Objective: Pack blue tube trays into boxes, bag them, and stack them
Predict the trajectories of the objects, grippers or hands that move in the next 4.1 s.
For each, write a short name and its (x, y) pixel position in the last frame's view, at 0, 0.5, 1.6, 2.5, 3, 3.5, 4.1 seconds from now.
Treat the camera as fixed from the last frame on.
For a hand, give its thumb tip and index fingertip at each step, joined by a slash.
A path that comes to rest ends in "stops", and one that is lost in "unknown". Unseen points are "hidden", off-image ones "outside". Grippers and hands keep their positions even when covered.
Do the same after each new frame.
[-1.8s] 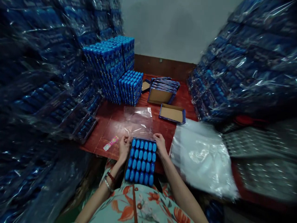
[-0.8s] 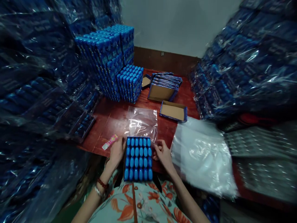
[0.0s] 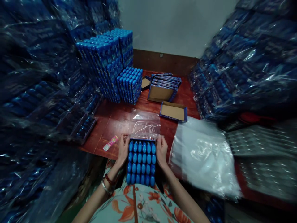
box filled with blue tubes: (142, 163) (141, 158) (141, 143) (135, 130) (132, 132) (131, 127) (135, 122)
clear plastic bag: (145, 126) (142, 124) (142, 145) (138, 120) (136, 123) (134, 120) (140, 118)
left hand: (128, 136)/(129, 136) (128, 140)/(128, 138) (128, 164)/(127, 165) (122, 95)/(128, 95) (124, 99)/(131, 99) (117, 100)/(124, 102) (137, 135)/(145, 134)
right hand: (159, 136)/(157, 142) (154, 141)/(152, 139) (157, 157)/(158, 160) (150, 93)/(149, 85) (132, 91)/(129, 91) unknown

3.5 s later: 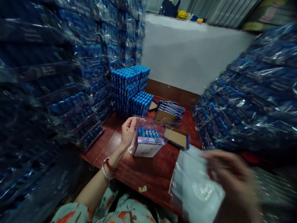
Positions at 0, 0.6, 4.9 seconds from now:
left hand: (137, 118)/(141, 120) (147, 152)/(154, 152) unknown

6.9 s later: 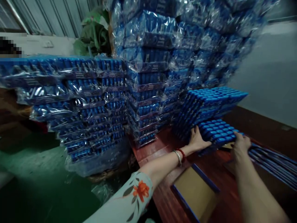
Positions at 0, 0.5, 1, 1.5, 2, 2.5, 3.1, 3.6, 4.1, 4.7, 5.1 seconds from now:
shallow blue cardboard box: (195, 193) (195, 193) (184, 201) (190, 207) outside outside stops
tray of blue tubes: (217, 133) (215, 194) (199, 190) (203, 194) (203, 218) outside stops
clear plastic bag: hidden hidden hidden hidden hidden hidden outside outside outside outside (234, 188)
left hand: (212, 143)/(196, 125) (192, 201)/(189, 174) (196, 171)/(193, 162) (199, 179)/(197, 166) (211, 209)/(213, 196) outside/(225, 214) outside/(236, 218) outside outside (243, 213)/outside (198, 171)/(197, 172)

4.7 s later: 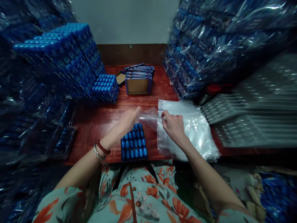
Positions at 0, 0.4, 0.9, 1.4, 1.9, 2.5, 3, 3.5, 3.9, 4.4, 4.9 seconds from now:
shallow blue cardboard box: (134, 158) (134, 158) (131, 159) (129, 157) (126, 154) (132, 155) (121, 140) hidden hidden hidden hidden
tray of blue tubes: (133, 142) (133, 142) (130, 154) (128, 152) (125, 150) (129, 149) (115, 130) (98, 114) (85, 113) (83, 118) (64, 118)
clear plastic bag: (149, 118) (128, 106) (132, 119) (126, 120) (125, 118) (131, 142) (125, 135) (120, 113) (116, 114) (117, 117) (114, 114)
left hand: (132, 115)/(138, 113) (110, 118)/(112, 119) (116, 133)/(118, 136) (117, 143)/(118, 143) (113, 136)/(115, 138) (115, 182)/(119, 180) (103, 151)/(107, 151) (98, 96)/(102, 98) (90, 90)/(104, 93) (95, 94)/(108, 98) (84, 93)/(100, 95)
right hand: (164, 119)/(161, 116) (145, 112)/(144, 113) (144, 129)/(144, 129) (142, 133)/(142, 130) (140, 129)/(138, 131) (152, 167)/(146, 167) (144, 138)/(144, 140) (137, 85)/(137, 90) (123, 82)/(120, 74) (103, 85)/(102, 87) unknown

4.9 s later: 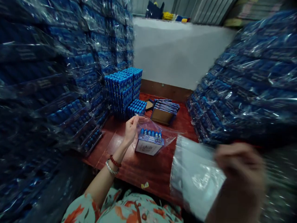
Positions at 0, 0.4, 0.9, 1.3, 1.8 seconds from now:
clear plastic bag: (151, 136) (152, 139) (150, 140) (154, 144) (152, 145)
left hand: (139, 115)/(145, 118) (143, 131)/(149, 135) (143, 153)/(150, 152) (144, 163)/(150, 161) (142, 156)/(143, 155)

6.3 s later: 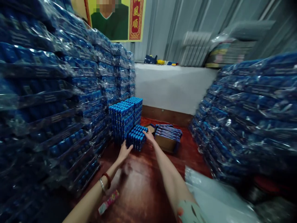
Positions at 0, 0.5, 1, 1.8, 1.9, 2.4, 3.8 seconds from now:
tray of blue tubes: (138, 133) (139, 142) (142, 179) stops
shallow blue cardboard box: (166, 144) (166, 144) (166, 144) (166, 144) (166, 144) (166, 144) (170, 149)
right hand: (144, 130)/(147, 127) (146, 143)/(148, 137) (150, 162)/(147, 159) (165, 149)/(167, 144) (171, 144)/(173, 139) (173, 142)/(170, 139) (177, 142)/(176, 143)

